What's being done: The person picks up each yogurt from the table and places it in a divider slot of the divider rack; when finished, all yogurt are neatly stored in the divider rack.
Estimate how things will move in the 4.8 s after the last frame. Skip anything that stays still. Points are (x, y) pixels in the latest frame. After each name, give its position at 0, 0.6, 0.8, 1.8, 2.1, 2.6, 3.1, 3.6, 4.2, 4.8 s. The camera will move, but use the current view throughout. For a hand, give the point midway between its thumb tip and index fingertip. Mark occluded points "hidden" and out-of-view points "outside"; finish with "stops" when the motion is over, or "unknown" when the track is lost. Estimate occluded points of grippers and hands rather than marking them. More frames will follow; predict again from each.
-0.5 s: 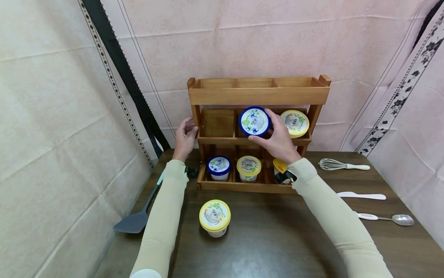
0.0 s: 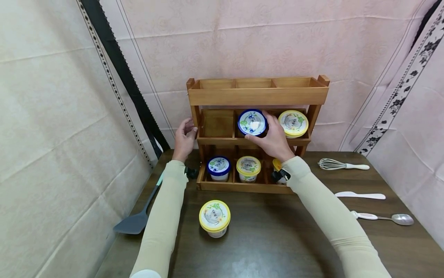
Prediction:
yellow-lidded yogurt cup: (215, 218) (215, 218) (215, 218) (215, 218) (215, 218) (215, 218) (215, 218) (215, 218) (215, 219) (217, 207)
right hand: (253, 123) (254, 123) (255, 123) (250, 140) (242, 153) (231, 173) (221, 199) (218, 215) (217, 215) (219, 204)

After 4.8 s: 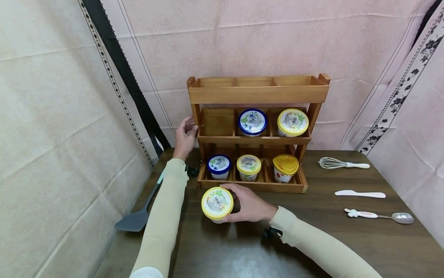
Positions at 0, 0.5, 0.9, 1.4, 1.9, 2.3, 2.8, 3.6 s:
yellow-lidded yogurt cup: (217, 205) (220, 183) (220, 165) (217, 144) (218, 129) (216, 121) stops
right hand: (220, 202) (223, 182) (223, 164) (220, 144) (220, 130) (219, 122) stops

